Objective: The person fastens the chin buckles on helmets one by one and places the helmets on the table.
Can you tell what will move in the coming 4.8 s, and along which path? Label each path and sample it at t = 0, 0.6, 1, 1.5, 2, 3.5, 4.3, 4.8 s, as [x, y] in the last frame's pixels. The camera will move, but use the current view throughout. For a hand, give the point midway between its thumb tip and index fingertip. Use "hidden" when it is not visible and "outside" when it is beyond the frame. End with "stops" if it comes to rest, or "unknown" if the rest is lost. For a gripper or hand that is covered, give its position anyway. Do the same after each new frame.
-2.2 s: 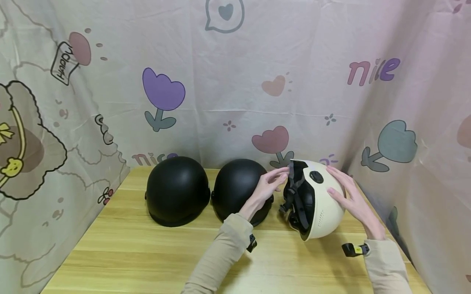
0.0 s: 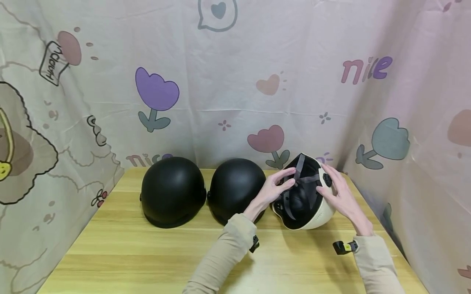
left hand: [292, 175] [287, 181] [284, 182] [281, 185] [276, 184] stops
right hand: [317, 177] [322, 183] [326, 183] [328, 185] [331, 188] [336, 195] [330, 183] [312, 173]

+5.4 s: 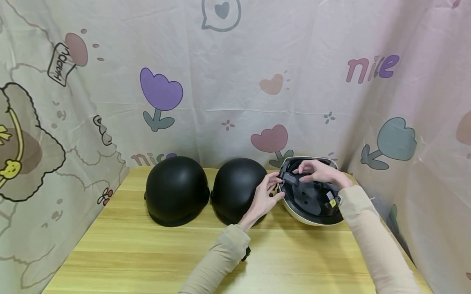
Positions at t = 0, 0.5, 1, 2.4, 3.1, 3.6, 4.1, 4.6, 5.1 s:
left hand: [278, 185] [277, 184] [276, 184] [282, 181] [281, 181] [281, 180] [286, 186] [289, 187] [284, 178]
right hand: [297, 179] [294, 182] [304, 178] [317, 196] stops

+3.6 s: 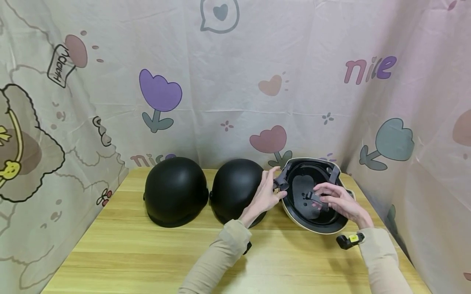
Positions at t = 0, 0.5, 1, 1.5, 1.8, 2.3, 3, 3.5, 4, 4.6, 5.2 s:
left hand: [280, 181] [284, 187] [287, 188] [282, 179] [282, 178] [291, 177] [300, 192] [295, 196] [294, 197] stops

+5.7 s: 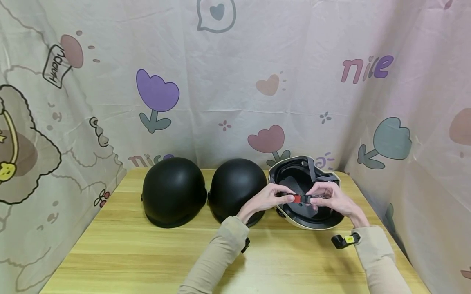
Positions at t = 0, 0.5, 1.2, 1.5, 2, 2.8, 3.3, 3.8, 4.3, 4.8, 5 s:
left hand: [291, 200] [293, 199] [293, 195] [292, 197] [284, 192] [279, 183] [277, 182] [277, 180] [276, 177] stops
right hand: [307, 202] [306, 200] [305, 197] [313, 193] [322, 190] [322, 192] [325, 194] [322, 195] stops

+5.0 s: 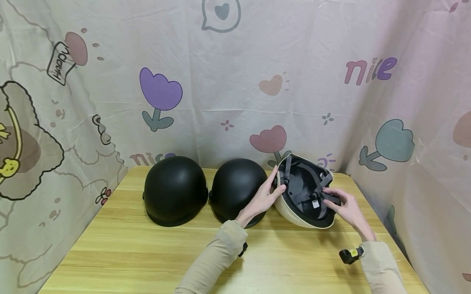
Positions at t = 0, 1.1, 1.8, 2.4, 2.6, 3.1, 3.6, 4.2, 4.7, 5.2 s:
right hand: [321, 197] [320, 199] [318, 201] [318, 204] [318, 204] [319, 204] [318, 198] [311, 186] [300, 179] [294, 181]

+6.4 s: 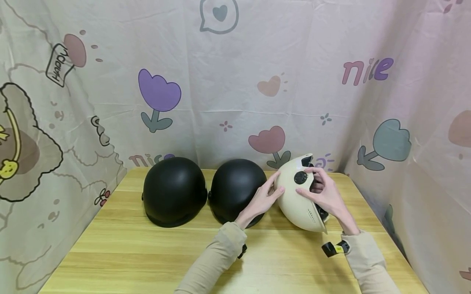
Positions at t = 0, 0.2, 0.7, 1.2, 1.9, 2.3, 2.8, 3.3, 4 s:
cream helmet: [302, 194] [302, 193] [300, 192] [299, 190] [299, 191] [300, 191] [306, 190] [309, 190] [312, 191]
right hand: [299, 181] [299, 181] [301, 180] [306, 177] [312, 175] [318, 175] [328, 174] [333, 172] [335, 171]

